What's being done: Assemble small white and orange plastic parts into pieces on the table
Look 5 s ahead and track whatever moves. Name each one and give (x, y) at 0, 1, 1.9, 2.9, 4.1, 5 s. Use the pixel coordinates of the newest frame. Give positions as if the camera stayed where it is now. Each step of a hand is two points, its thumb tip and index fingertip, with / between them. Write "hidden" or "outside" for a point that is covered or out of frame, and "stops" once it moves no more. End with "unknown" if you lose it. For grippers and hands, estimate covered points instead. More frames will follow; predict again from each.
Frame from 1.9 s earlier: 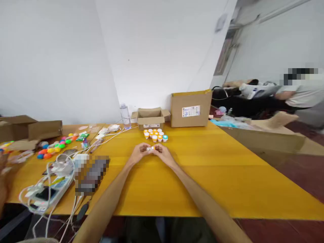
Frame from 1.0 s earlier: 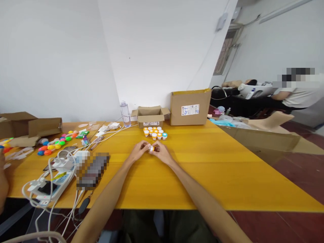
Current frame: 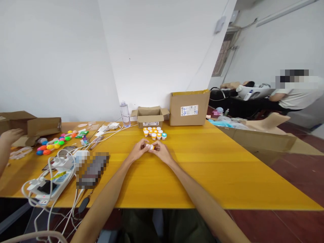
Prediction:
clear plastic cap: (148, 146) (135, 139) (129, 139) stops
left hand: (151, 146)/(149, 146) (136, 138)/(134, 140) (147, 143)/(148, 143) (150, 147)/(152, 147) (149, 145)/(148, 142) (153, 147)/(152, 144)
right hand: (147, 151)/(151, 147) (147, 151)/(151, 148) (149, 150)/(151, 146) (148, 151)/(149, 148) (146, 153)/(147, 147) (151, 143)/(153, 150)

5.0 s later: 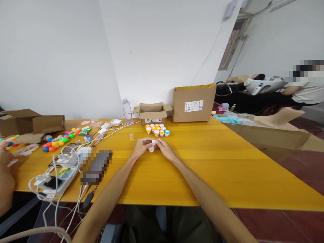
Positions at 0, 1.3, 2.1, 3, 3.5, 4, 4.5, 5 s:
small white plastic part: hidden hidden hidden hidden (149, 140) (140, 141) (136, 141) (132, 141)
left hand: (156, 144)/(155, 141) (155, 145)/(155, 142) (155, 144)/(155, 141) (155, 144)/(155, 142) (152, 142)/(152, 141) (140, 143)/(143, 143) (136, 140)/(139, 138) (153, 142)/(152, 141)

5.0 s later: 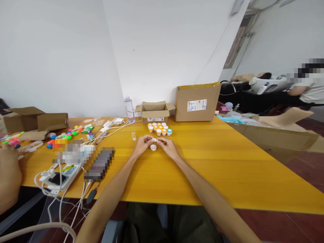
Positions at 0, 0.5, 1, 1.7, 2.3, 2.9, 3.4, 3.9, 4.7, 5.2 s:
small white plastic part: hidden hidden hidden hidden (154, 140) (143, 139) (137, 134) stops
white plastic inner mechanism: (154, 140) (155, 140) (156, 141) (157, 141) (156, 140) (155, 141) (156, 141) (153, 140) (138, 137) (137, 137)
left hand: (155, 140)/(154, 140) (157, 142)/(155, 141) (158, 144)/(159, 141) (158, 143)/(160, 140) (157, 143)/(158, 141) (143, 141)/(144, 141) (146, 139)/(149, 137) (154, 140)/(155, 140) (136, 139)/(140, 138) (152, 146)/(156, 144)
right hand: (155, 141)/(153, 142) (156, 140)/(154, 143) (157, 139)/(159, 147) (156, 139)/(159, 147) (157, 139)/(158, 147) (156, 140)/(157, 145) (156, 140)/(155, 143) (155, 142)/(153, 142) (151, 149)/(150, 144) (152, 147)/(152, 145)

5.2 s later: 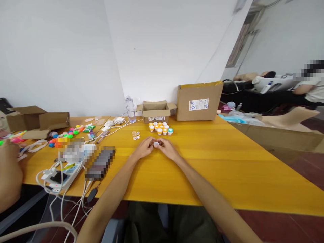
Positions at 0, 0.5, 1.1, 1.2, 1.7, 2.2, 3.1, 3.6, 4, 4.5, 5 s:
white plastic cup-shaped shell: (156, 144) (156, 144) (155, 142) (156, 141) (162, 140) (153, 141) (140, 140) (134, 139) stops
left hand: (153, 146)/(157, 143) (156, 148)/(158, 142) (158, 148)/(158, 142) (158, 148)/(158, 142) (157, 151)/(159, 143) (155, 144)/(157, 139) (143, 140)/(143, 138) (154, 146)/(155, 147) (155, 148)/(155, 149) stops
right hand: (153, 146)/(152, 145) (154, 146)/(153, 147) (155, 142)/(154, 145) (156, 141)/(154, 143) (160, 142)/(159, 143) (157, 140)/(154, 141) (156, 145)/(156, 146) (158, 145)/(157, 147) stops

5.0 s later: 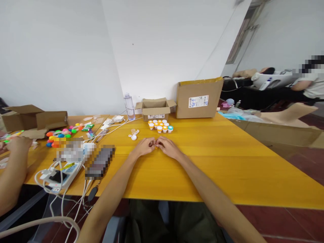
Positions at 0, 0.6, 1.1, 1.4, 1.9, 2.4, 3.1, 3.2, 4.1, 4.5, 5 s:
right hand: (157, 145)/(156, 147) (172, 132)/(171, 134) (156, 144)/(156, 145) (156, 146)/(155, 147) stops

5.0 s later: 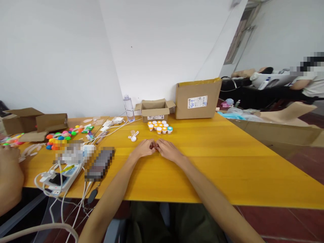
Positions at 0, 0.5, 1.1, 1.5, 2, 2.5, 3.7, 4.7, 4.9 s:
left hand: (153, 149)/(156, 149) (153, 150)/(152, 150) (153, 147)/(153, 148) (144, 141)/(145, 142) (143, 141)/(146, 139) (137, 139)/(142, 138) (136, 138)/(136, 132) (132, 140)/(136, 134) (133, 141)/(136, 134)
right hand: (158, 148)/(155, 148) (158, 148)/(155, 148) (158, 148)/(156, 148) (157, 148)/(155, 148) (159, 144)/(158, 144) (161, 142)/(158, 143) (155, 146)/(153, 148) stops

